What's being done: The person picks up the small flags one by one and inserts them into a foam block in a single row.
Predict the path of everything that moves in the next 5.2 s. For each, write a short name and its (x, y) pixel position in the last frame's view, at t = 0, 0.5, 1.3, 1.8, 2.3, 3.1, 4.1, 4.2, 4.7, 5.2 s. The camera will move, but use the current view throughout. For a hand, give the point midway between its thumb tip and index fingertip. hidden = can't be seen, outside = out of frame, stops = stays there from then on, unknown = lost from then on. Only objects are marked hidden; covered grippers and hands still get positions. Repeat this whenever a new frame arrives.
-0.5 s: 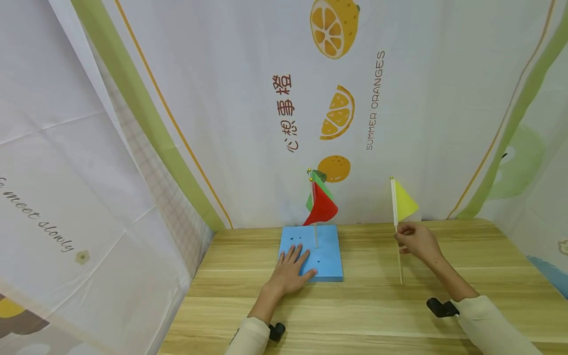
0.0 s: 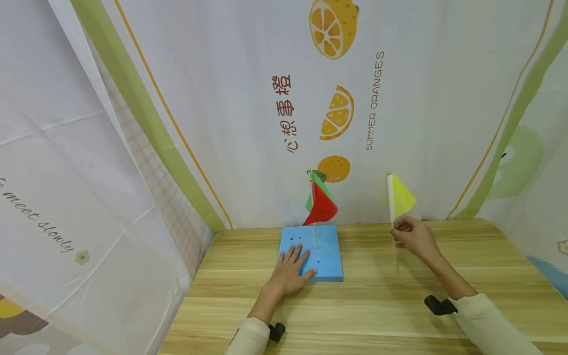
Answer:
small yellow flag on a stick: (398, 203) (395, 197) (381, 191) (371, 190) (367, 191) (354, 194) (334, 199) (333, 200) (329, 203) (319, 216)
right hand: (388, 229) (382, 224) (369, 218) (357, 218) (348, 220) (337, 221) (319, 229) (318, 229) (313, 232) (311, 231)

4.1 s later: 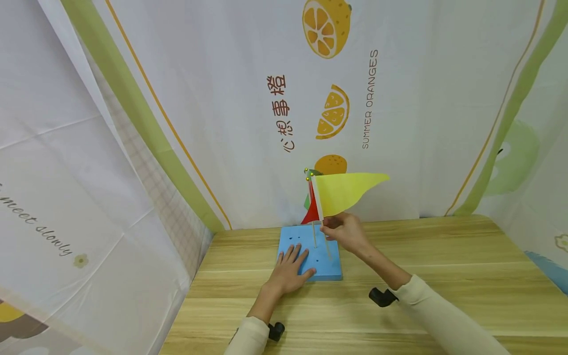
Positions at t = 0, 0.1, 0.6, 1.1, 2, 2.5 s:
small yellow flag on a stick: (331, 198) (330, 199) (326, 202) (317, 215) stops
right hand: (317, 228) (315, 228) (311, 231) (308, 230) (309, 236) (309, 238)

